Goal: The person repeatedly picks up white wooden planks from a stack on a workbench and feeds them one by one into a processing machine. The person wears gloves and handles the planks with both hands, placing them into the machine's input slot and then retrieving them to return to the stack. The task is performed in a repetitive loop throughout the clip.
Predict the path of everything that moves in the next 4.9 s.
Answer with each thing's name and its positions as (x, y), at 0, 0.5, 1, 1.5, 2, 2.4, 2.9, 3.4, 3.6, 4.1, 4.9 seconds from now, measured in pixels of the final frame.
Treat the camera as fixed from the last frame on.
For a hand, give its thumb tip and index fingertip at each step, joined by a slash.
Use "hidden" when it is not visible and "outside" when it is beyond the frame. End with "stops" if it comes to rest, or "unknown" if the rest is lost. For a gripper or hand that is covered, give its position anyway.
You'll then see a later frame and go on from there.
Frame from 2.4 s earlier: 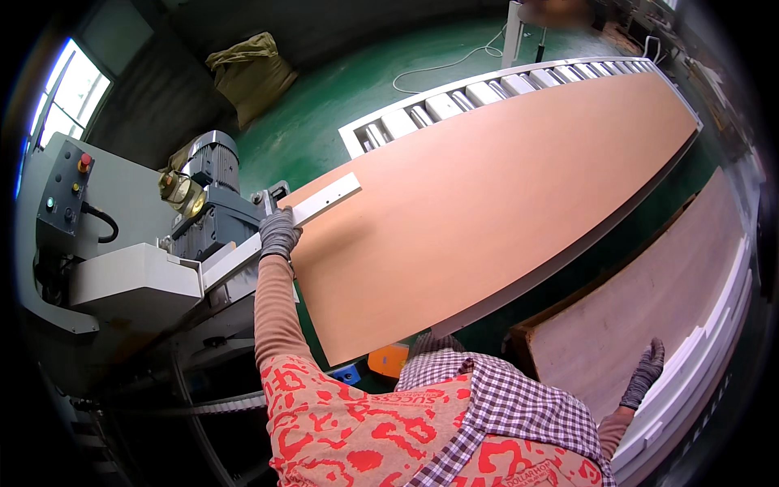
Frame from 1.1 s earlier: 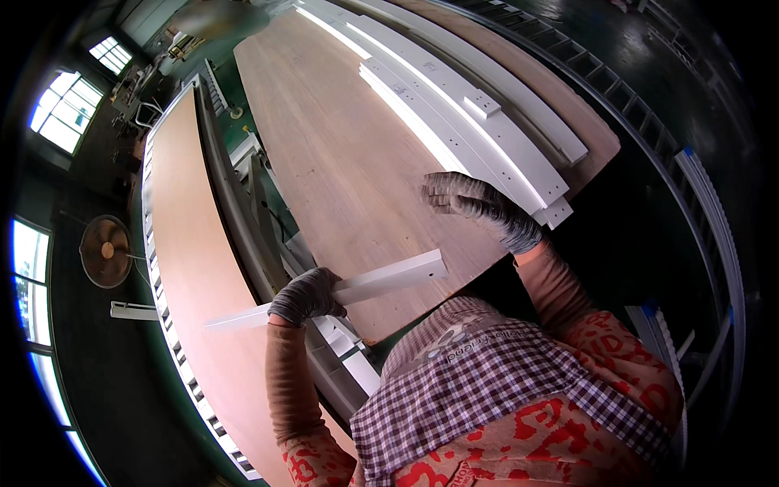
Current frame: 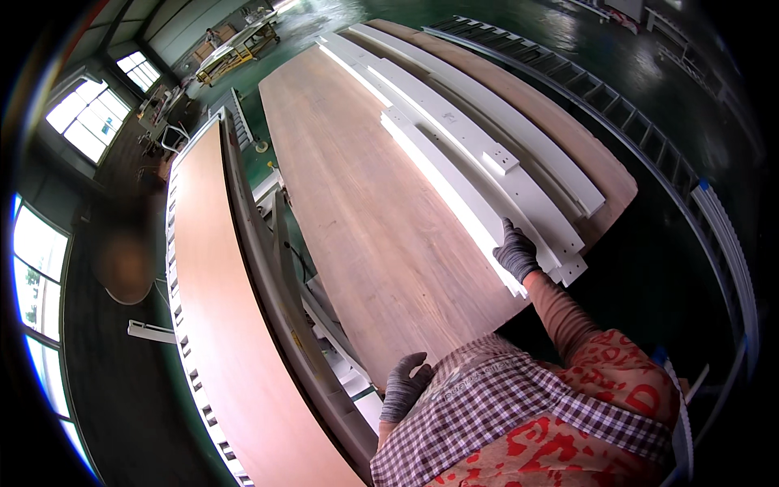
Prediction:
narrow white plank: (453, 189) (452, 186) (453, 180) (453, 180) (453, 180) (453, 180) (453, 180) (453, 180) (467, 180) (446, 246) (385, 289)
narrow white plank: hidden hidden outside outside outside (303, 407) (432, 236) (433, 258) (431, 269) (434, 274) (403, 247)
left hand: (429, 366)/(424, 357) (375, 400)/(367, 389) outside outside (319, 477)/(309, 481) (390, 379)/(380, 359) (424, 371)/(408, 345) (434, 315)/(438, 309) (449, 317)/(452, 314) (434, 315)/(455, 319) (415, 333)/(423, 334)
right hand: (497, 250)/(508, 222) (468, 267)/(469, 238) (415, 372)/(406, 364) (387, 367)/(379, 362) (373, 392)/(356, 385) (422, 377)/(408, 347) (478, 307)/(497, 284) (453, 344)/(469, 307) (483, 275)/(500, 245) (485, 328)/(498, 294) (533, 274)/(531, 271)

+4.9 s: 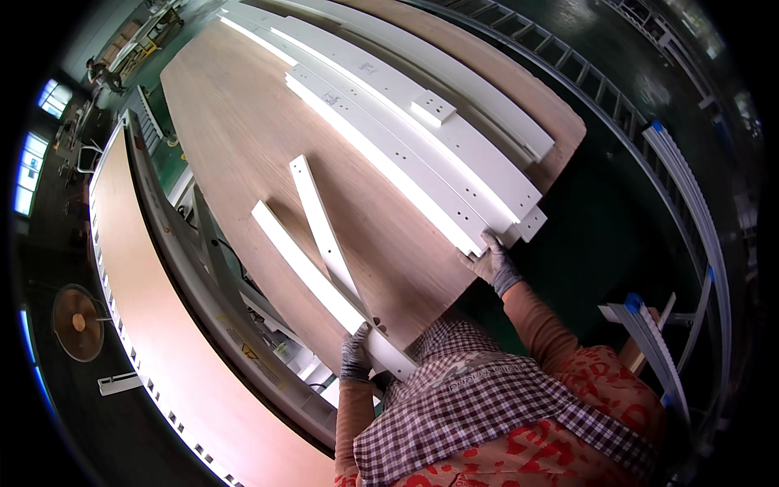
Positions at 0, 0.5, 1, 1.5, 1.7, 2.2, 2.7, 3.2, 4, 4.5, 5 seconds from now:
narrow white plank: (321, 287) (302, 261) (296, 260) (311, 239) (320, 230) (384, 171) (390, 159) (395, 158) (395, 158) (395, 158) hidden
narrow white plank: (329, 243) (311, 214) (316, 224) (320, 201) (326, 194) (386, 157) hidden hidden hidden hidden hidden
narrow white plank: hidden hidden hidden hidden hidden hidden outside outside (276, 478) (325, 265) (411, 145)
bundle of wide white drilled boards: (387, 152) (330, 106) (260, 61) (249, 41) stops
left hand: (366, 325)/(375, 321) (362, 314)/(357, 307) (371, 328)/(363, 323) (385, 287)/(381, 282) (393, 271)/(392, 266) (456, 247)/(442, 243) (347, 314)/(337, 306) outside (311, 421)/(318, 413) (331, 289)/(311, 265) (325, 327)/(320, 326)
right hand: (483, 236)/(479, 231) (410, 166)/(410, 170) (293, 99)/(296, 101) (354, 234)/(365, 225) (380, 296)/(389, 245) (450, 268)/(458, 228) (462, 230)/(448, 206) (333, 341)/(305, 329) (320, 386)/(265, 393) (443, 304)/(435, 263) (463, 224)/(478, 199)

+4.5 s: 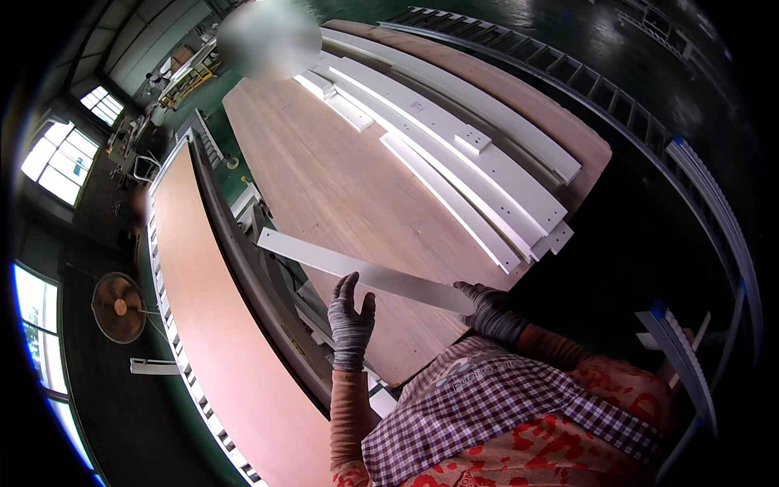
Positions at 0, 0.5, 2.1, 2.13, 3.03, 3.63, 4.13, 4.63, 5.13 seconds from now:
narrow white plank: (368, 273) (449, 182) (472, 195) stops
bundle of wide white drilled boards: (314, 83) (314, 83) (314, 83) (314, 83) (305, 78) (307, 77) (308, 76) (298, 64) (305, 67)
wide white drilled board: (348, 111) (348, 111) (348, 111) (348, 111) (348, 111) (357, 113) (350, 103) (338, 93) (336, 98)
left hand: (372, 296)/(357, 275) (365, 339)/(360, 339) (325, 279)/(332, 284) (316, 271)/(321, 276) (326, 88)/(335, 99) (343, 102)/(348, 111) (359, 117)/(358, 122) (341, 102)/(342, 104) (326, 92)/(333, 94)
right hand: (466, 318)/(461, 283) (494, 253)/(507, 230) (526, 317)/(528, 315) (524, 315)/(527, 313) (409, 188)/(420, 187) (391, 141)/(395, 140) (393, 124)/(395, 129) (368, 120)/(377, 121) (330, 112)/(337, 112)

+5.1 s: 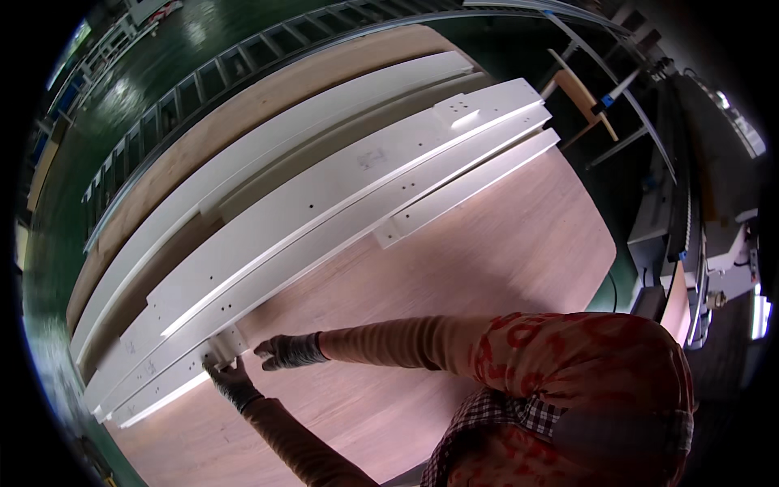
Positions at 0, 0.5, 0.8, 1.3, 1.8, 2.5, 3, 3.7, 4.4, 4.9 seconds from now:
narrow white plank: (477, 180) (477, 180) (478, 170) (483, 155) (483, 155) (483, 155) (483, 155) (483, 155) hidden hidden
narrow white plank: hidden hidden hidden (716, 284) (704, 298) (681, 312) (704, 267) (703, 239) (528, 146) (461, 158)
bundle of wide white drilled boards: (164, 387) (176, 371) stops
wide white drilled board: (229, 343) (248, 343) hidden hidden hidden hidden hidden hidden hidden hidden
left hand: (202, 358)/(203, 347) (401, 282)/(363, 284) (474, 269)/(432, 250) (516, 234)/(487, 208) (610, 217)/(597, 196) (615, 206)/(603, 196) (664, 164)/(659, 167) (679, 224)/(677, 243) (619, 266)/(608, 263) (645, 273)/(637, 278)
right hand: (266, 362)/(261, 349) (552, 151)/(558, 148) (522, 142)/(517, 139) (590, 161)/(587, 153) (689, 296)/(698, 300) (667, 338)/(675, 338) (696, 301)/(699, 296) (681, 231)/(666, 260) (539, 145)/(515, 134) (485, 142)/(469, 135)

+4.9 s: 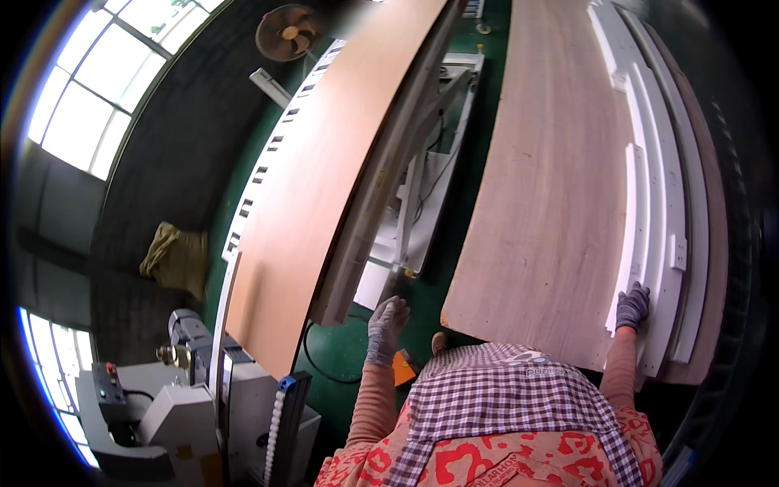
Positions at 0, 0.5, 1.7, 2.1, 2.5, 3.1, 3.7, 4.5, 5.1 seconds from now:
narrow white plank: (220, 329) (227, 335) (409, 264) (495, 275) (617, 224) (625, 226) (609, 221) stops
narrow white plank: hidden hidden hidden hidden hidden hidden hidden (216, 385) (230, 354)
left hand: (391, 304)/(396, 297) (244, 337)/(216, 332) (384, 280)/(381, 260) (475, 261)/(490, 244) (524, 289)/(544, 264) (461, 318)/(463, 297) (421, 316)/(411, 297) (252, 374)/(223, 378) (245, 349)/(226, 345)
right hand: (622, 295)/(637, 280) (551, 249)/(559, 229) (455, 266)/(443, 241) (541, 325)/(557, 291) (589, 345)/(613, 332) (590, 312)/(612, 305) (546, 290)/(557, 269) (430, 288)/(423, 272) (431, 292)/(428, 275)

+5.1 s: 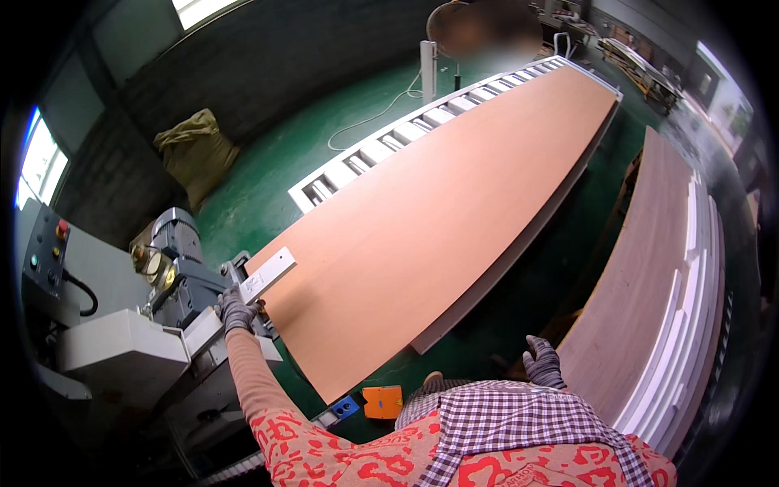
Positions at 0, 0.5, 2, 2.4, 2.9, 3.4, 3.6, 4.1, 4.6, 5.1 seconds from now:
narrow white plank: (237, 300) (396, 269) (684, 367) (679, 363) (690, 354) (678, 341) (678, 339) (667, 346) stops
narrow white plank: hidden hidden hidden hidden hidden hidden hidden hidden (200, 351) (213, 325)
left hand: (262, 307)/(237, 286) (372, 277)/(366, 241) (537, 386)/(553, 363) (514, 380)/(518, 360) (510, 390)/(512, 371) (471, 397)/(468, 386) (475, 400)/(473, 388) (481, 359)/(478, 341) (307, 341)/(280, 325) (248, 333)/(209, 310)
right hand: (527, 353)/(530, 338) (542, 348)/(552, 327) (615, 411)/(626, 402) (593, 423)/(606, 410) (611, 398)/(618, 385) (635, 346)/(638, 338) (634, 347)/(640, 339) (577, 393)/(592, 382) (564, 365)/(567, 354) (501, 353)/(500, 341)

